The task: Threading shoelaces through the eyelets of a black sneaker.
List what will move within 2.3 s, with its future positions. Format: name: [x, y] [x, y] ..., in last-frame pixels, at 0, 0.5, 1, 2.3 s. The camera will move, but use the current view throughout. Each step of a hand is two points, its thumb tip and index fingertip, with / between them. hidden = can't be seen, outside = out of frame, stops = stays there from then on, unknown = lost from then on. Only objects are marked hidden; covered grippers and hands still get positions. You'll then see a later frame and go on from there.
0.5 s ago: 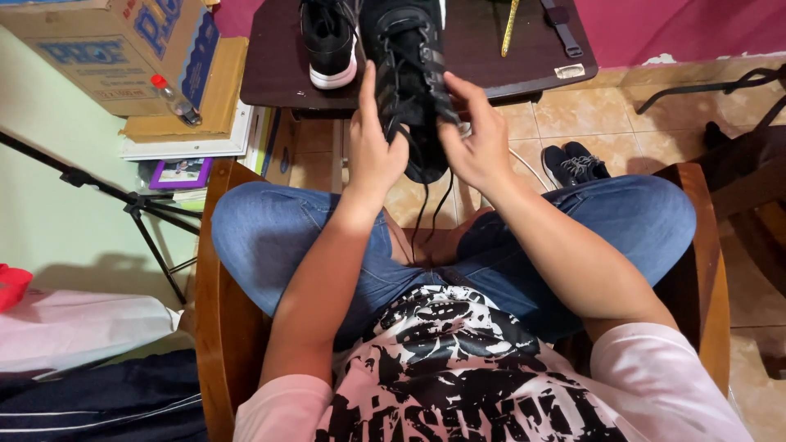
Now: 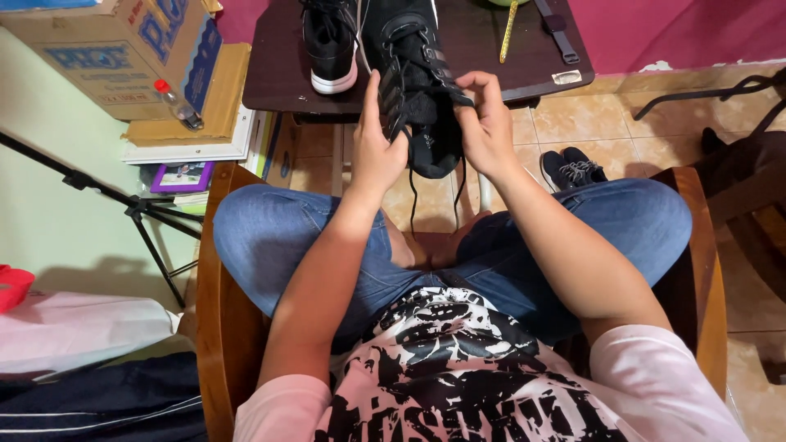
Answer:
black sneaker with grey stripes and loose laces: [415, 83] [417, 84] [417, 82] [488, 159]
left hand: [402, 128]/[375, 71] [423, 137]/[380, 79] [426, 140]/[381, 79] [443, 195]/[431, 132]
right hand: [463, 108]/[462, 84] [435, 131]/[452, 78] [463, 114]/[456, 64] [537, 118]/[512, 108]

